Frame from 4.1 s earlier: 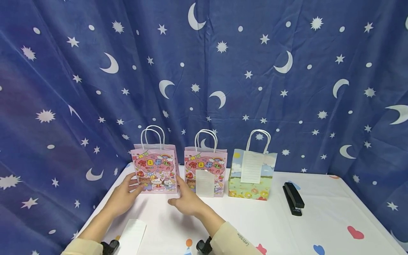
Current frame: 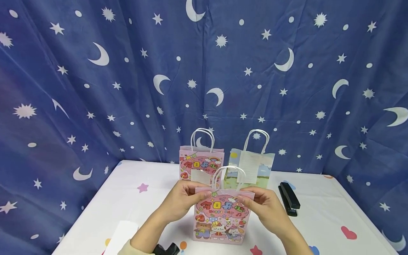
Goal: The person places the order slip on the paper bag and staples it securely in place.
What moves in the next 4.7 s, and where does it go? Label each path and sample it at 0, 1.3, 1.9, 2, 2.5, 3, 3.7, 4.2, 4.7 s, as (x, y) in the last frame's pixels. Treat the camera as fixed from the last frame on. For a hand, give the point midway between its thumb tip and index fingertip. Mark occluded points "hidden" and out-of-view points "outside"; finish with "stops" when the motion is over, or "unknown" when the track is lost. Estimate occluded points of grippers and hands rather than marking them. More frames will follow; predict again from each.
white paper order slip: (121, 238) (121, 238) (121, 238) (121, 238) (126, 236) (125, 236) (151, 229) (189, 220) (201, 211)
left hand: (211, 193) (175, 195) (136, 221) (133, 223) (126, 230) (127, 225) (153, 211) (184, 200) (196, 196)

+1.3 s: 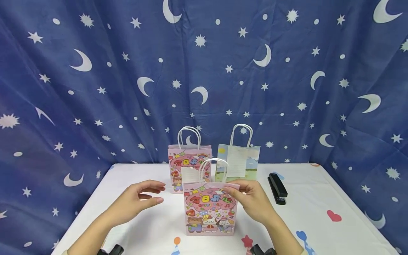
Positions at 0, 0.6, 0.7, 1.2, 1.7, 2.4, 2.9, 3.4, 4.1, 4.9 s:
white paper order slip: (117, 238) (117, 238) (117, 238) (121, 237) (120, 236) (144, 227) (179, 215) (191, 207) (208, 204) (212, 204)
left hand: (164, 192) (129, 221) (126, 223) (119, 230) (120, 225) (143, 209) (171, 196) (183, 191) (200, 186) (204, 188)

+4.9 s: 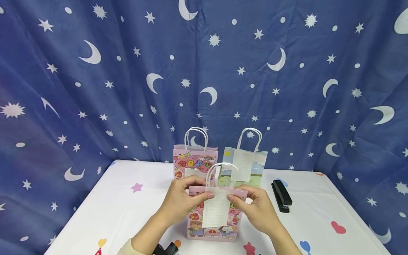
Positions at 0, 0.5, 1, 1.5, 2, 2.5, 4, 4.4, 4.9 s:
black stapler: (282, 195) (282, 195) (282, 195) (282, 195) (281, 195) (281, 195) (280, 194) (276, 179) (275, 171)
right hand: (227, 196) (228, 195) (244, 185) (272, 175) (284, 183) (287, 190) (284, 186) (280, 177) (274, 172)

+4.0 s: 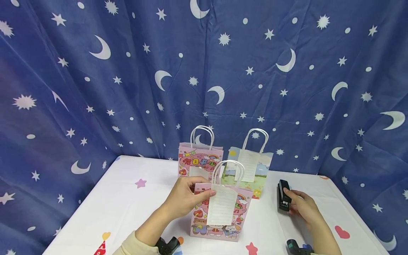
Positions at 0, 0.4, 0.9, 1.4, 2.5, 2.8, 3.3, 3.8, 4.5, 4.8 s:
black stapler: (284, 196) (281, 181) (280, 173) (279, 178) (246, 191) (240, 190) (234, 183) stops
left hand: (214, 192) (214, 192) (214, 192) (214, 192) (216, 192) (217, 191) (216, 191) (217, 191) (218, 189) (224, 195)
right hand: (288, 188) (284, 179) (279, 173) (275, 179) (240, 191) (234, 188) (235, 181) (227, 187) stops

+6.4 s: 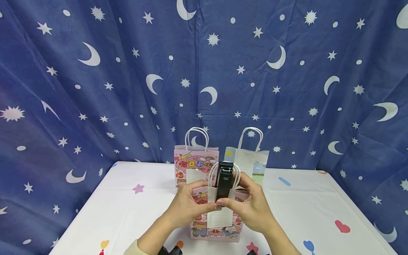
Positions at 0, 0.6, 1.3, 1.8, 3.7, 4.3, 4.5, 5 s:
black stapler: (224, 182) (224, 184) (227, 184) (237, 179) hidden (289, 189) (288, 191) (288, 194)
right hand: (220, 186) (220, 187) (224, 189) (234, 182) unknown

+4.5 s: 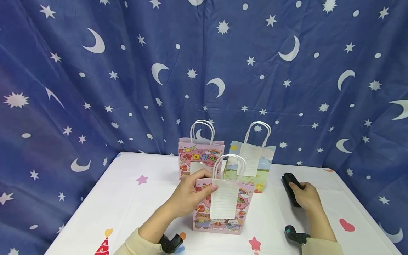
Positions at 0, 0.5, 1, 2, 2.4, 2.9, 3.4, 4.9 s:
pink cartoon paper bag: (221, 206) (222, 206) (222, 206) (223, 206) (223, 207) (222, 207) (216, 205) (144, 169)
white paper order slip: (224, 200) (224, 199) (224, 200) (224, 201) (224, 204) (221, 213) (216, 215) (149, 179)
left hand: (217, 185) (217, 185) (217, 185) (217, 185) (215, 192) (211, 195) (204, 196) (138, 167)
right hand: (295, 183) (295, 184) (296, 158) (232, 192) (231, 194) (232, 199) (225, 200) (163, 163)

